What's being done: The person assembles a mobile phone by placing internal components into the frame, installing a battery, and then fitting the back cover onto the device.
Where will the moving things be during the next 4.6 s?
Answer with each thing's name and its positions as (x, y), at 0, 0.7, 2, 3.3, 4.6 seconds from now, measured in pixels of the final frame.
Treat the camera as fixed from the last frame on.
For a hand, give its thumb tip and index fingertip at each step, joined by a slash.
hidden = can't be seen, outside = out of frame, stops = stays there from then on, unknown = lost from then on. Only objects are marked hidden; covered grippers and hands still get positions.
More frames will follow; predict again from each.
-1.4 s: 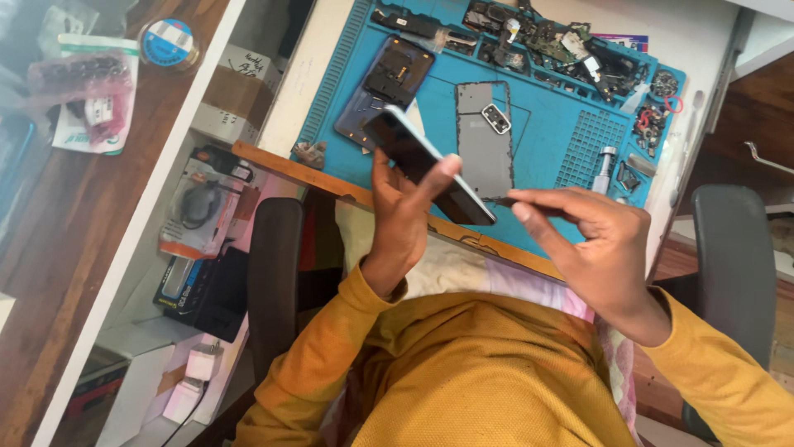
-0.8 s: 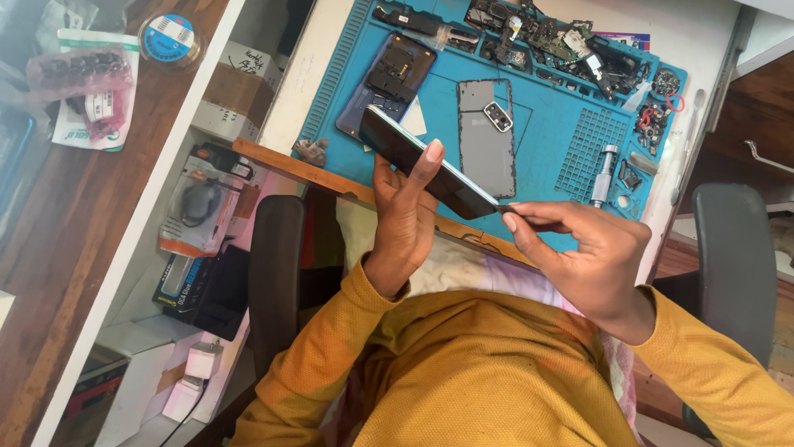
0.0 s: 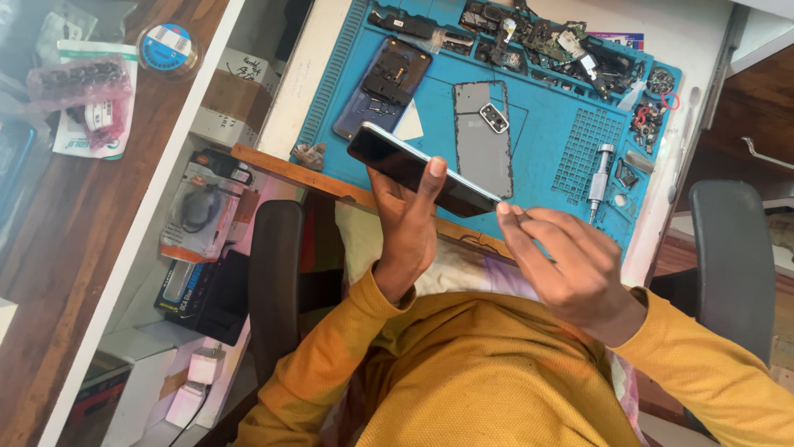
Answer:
light blue smartphone with black screen: (424, 170) (438, 178) (444, 185) (448, 188) (456, 190)
left hand: (437, 167)/(399, 133) (486, 203)/(432, 137) (503, 210)/(439, 148) (510, 222)/(431, 149) (521, 217)/(440, 145)
right hand: (508, 224)/(503, 208) (508, 213)/(512, 198) (489, 204)/(501, 191) (491, 204)/(496, 203) (492, 192)/(503, 192)

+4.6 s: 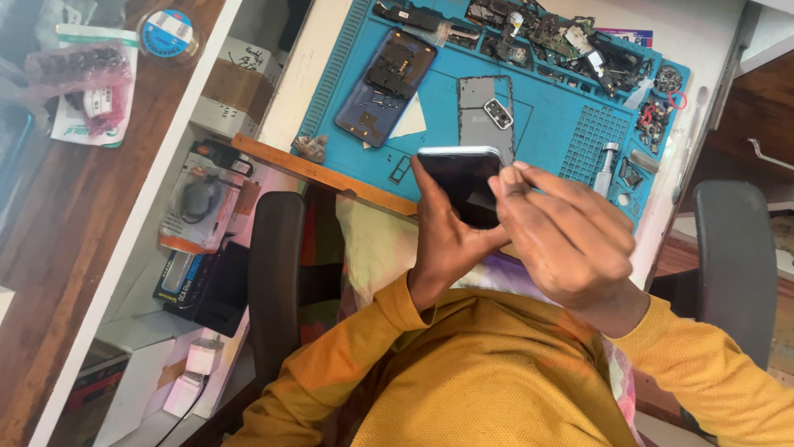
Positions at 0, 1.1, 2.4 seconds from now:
left hand: (526, 212)/(446, 139) (523, 222)/(459, 145) (495, 210)/(441, 160)
right hand: (499, 186)/(510, 185) (514, 165)/(523, 146) (518, 184)/(523, 165)

